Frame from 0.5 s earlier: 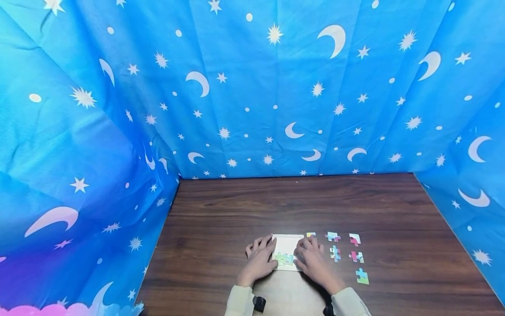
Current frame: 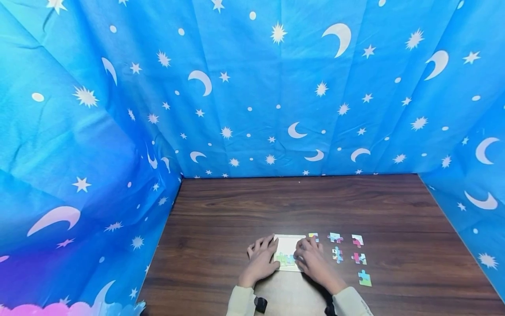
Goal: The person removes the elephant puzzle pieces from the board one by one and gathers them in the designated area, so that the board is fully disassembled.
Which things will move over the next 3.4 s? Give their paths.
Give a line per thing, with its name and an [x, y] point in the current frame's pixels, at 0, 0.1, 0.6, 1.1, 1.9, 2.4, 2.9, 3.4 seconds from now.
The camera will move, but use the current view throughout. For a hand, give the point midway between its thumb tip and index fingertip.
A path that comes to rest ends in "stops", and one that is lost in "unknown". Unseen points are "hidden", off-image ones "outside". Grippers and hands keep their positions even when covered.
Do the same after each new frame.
blue and green puzzle piece: [290, 260] [290, 260] [303, 258] [331, 259] [339, 274] stops
right hand: [299, 259] [299, 260] [314, 258] [342, 262] [350, 275] [314, 255] [290, 260] [288, 261]

